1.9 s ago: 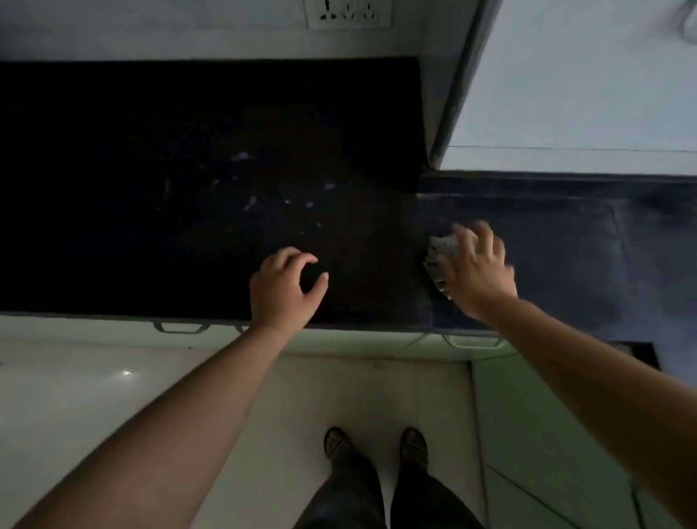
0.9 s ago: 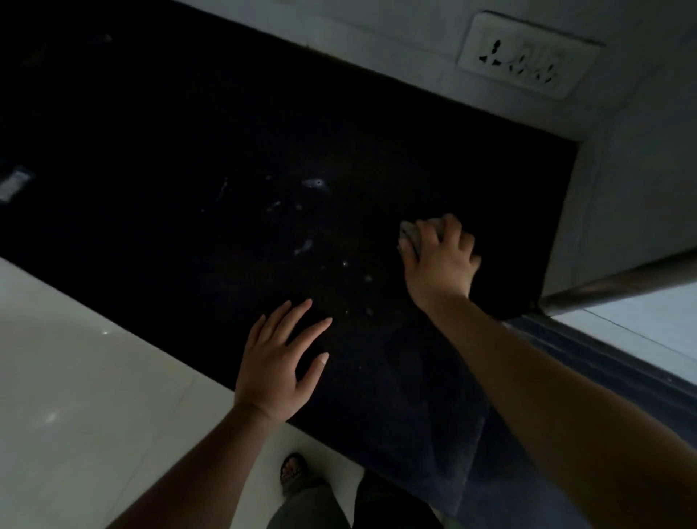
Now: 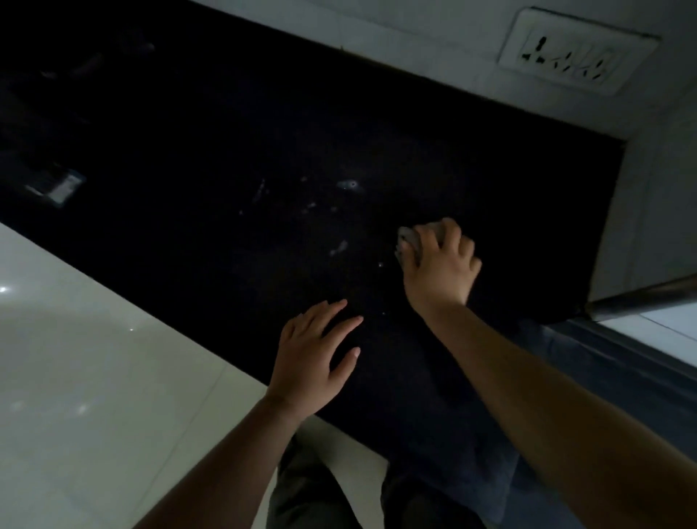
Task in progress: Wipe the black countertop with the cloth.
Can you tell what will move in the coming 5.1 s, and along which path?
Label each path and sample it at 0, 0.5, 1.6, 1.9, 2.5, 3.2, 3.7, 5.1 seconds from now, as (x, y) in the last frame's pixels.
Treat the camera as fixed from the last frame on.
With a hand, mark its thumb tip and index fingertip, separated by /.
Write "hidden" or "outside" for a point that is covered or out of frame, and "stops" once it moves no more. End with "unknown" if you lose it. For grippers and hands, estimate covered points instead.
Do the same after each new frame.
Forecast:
grey cloth: (416, 238) (403, 242) (374, 160) (356, 229) (423, 249) (388, 302) (392, 190) (278, 222)
left hand: (356, 348)/(357, 318) (298, 299)/(308, 274) (298, 296)/(301, 267) (297, 295)/(297, 266) (297, 295)/(299, 265) (310, 339)/(322, 311) (303, 320)/(300, 283) (202, 211)/(206, 186)
right hand: (407, 246)/(420, 229) (387, 244)/(406, 237) (367, 161)/(381, 148) (351, 238)/(355, 222) (414, 251)/(431, 238) (374, 307)/(392, 294) (384, 192)/(398, 180) (266, 227)/(286, 213)

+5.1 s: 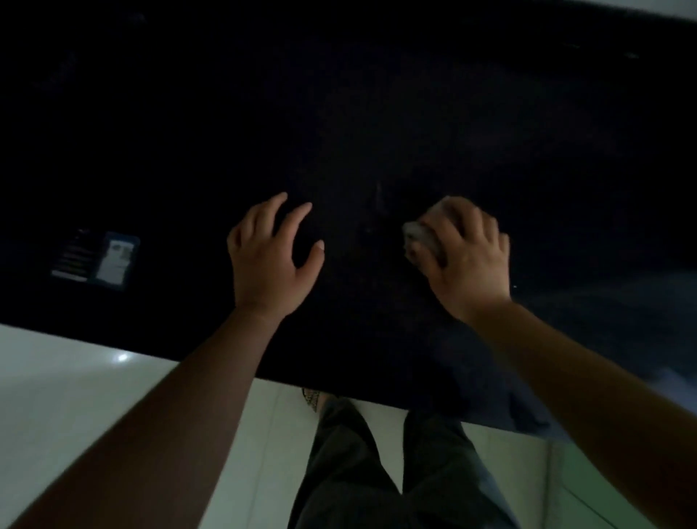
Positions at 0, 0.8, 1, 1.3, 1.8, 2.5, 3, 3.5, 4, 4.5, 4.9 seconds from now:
grey cloth: (427, 233) (355, 134) (372, 214) (332, 74) (330, 78) (408, 210) (483, 230) (432, 141) (443, 95) (359, 246) (220, 190)
left hand: (317, 243)/(304, 208) (315, 246)/(305, 209) (309, 240)/(304, 211) (263, 184)/(247, 152) (263, 182)/(249, 155) (314, 259)/(321, 223) (329, 273)/(331, 237) (314, 260)/(300, 223) (307, 258)/(295, 220) (304, 258)/(295, 221) (169, 268)/(165, 234)
right hand: (418, 244)/(428, 219) (345, 143)/(358, 125) (361, 232)/(366, 206) (330, 77)/(341, 57) (322, 81)/(331, 62) (389, 218)/(410, 202) (468, 234)/(483, 225) (423, 144)/(435, 132) (435, 99)/(449, 89) (353, 269)/(354, 239) (207, 198)/(223, 183)

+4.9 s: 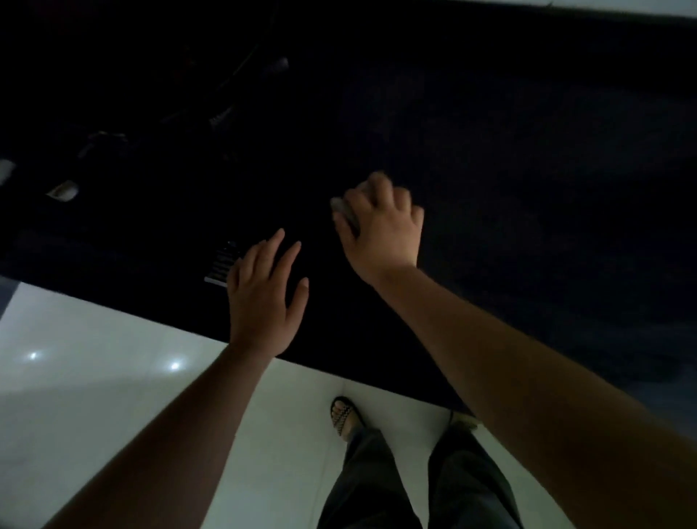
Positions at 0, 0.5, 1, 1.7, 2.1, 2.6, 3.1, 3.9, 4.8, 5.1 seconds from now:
grey cloth: (350, 207) (387, 211) (591, 282) (596, 151) (638, 209) (581, 273) (493, 427) outside outside outside
left hand: (303, 278)/(295, 247) (302, 279)/(296, 246) (455, 293)/(452, 260) (517, 282)/(512, 248) (520, 281)/(513, 248) (513, 293)/(504, 257) (378, 526)/(353, 449) outside outside outside
right hand: (341, 214)/(351, 201) (373, 216)/(389, 203) (572, 284)/(587, 270) (589, 154)/(594, 144) (621, 219)/(624, 201) (564, 293)/(575, 261) (476, 434)/(480, 389) outside outside outside

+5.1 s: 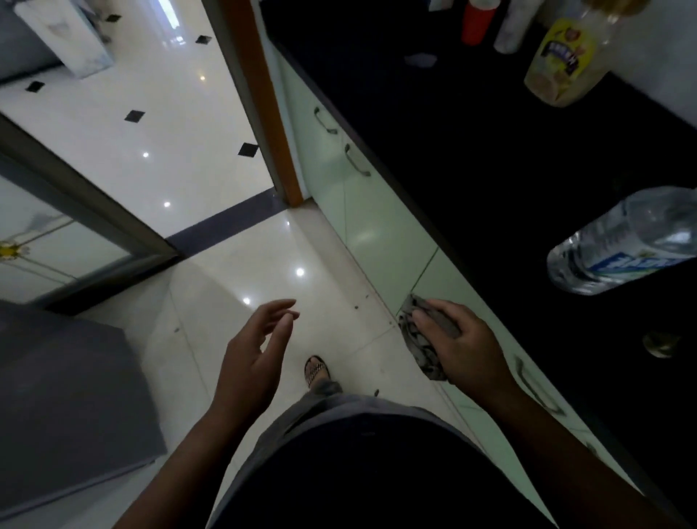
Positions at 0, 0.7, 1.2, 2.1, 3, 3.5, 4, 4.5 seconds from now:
grey cloth: (424, 336) (419, 144) (479, 116) (465, 78) (462, 73) (454, 73) (440, 70) (421, 70)
left hand: (288, 319)/(301, 304) (343, 92)/(350, 99) (397, 97)/(404, 83) (394, 99)/(402, 86) (371, 53)/(381, 47) (369, 55)/(380, 48) (370, 54)/(380, 48) (360, 49)/(375, 44)
right hand: (415, 315)/(418, 306) (418, 124)/(425, 133) (484, 100)/(495, 109) (456, 74)/(466, 79) (458, 66)/(468, 75) (452, 64)/(463, 75) (439, 62)/(450, 70) (416, 66)/(427, 69)

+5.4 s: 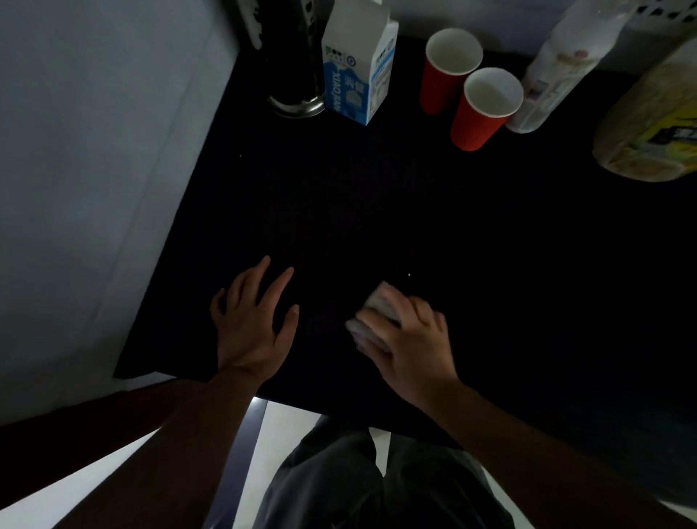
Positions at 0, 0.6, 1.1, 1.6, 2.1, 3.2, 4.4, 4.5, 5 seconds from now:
grey cloth: (374, 316) (404, 291) (355, 277) (311, 258) (274, 243) hidden (568, 298) (536, 303) (544, 195)
left hand: (294, 308)/(288, 270) (294, 307)/(287, 271) (262, 307)/(260, 273) (250, 292)/(245, 261) (254, 292)/(245, 261) (296, 356)/(295, 320) (469, 328)/(473, 294) (472, 326)/(474, 291) (475, 327)/(473, 292)
right hand: (362, 341)/(362, 314) (393, 302)/(399, 281) (349, 286)/(351, 265) (300, 275)/(300, 258) (261, 260)/(263, 241) (365, 323)/(377, 309) (561, 295)/(572, 289) (525, 305)/(534, 292) (538, 197)/(543, 189)

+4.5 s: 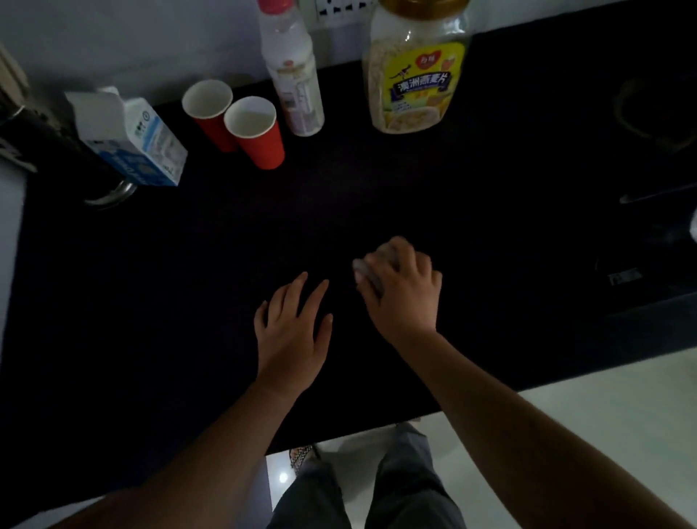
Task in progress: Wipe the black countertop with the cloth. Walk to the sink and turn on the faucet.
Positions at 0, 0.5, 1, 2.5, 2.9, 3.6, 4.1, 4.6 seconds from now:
grey cloth: (372, 268) (348, 176) (366, 205) hidden (256, 278) (463, 499) outside outside
left hand: (326, 315)/(321, 283) (328, 315)/(321, 284) (325, 315)/(321, 285) (111, 339)/(106, 309) (131, 347)/(130, 313) (367, 441)/(372, 390) outside outside
right hand: (361, 275)/(370, 260) (341, 181)/(347, 171) (359, 207)/(365, 197) (172, 336)/(191, 310) (235, 293)/(259, 272) (444, 485)/(458, 454) outside outside

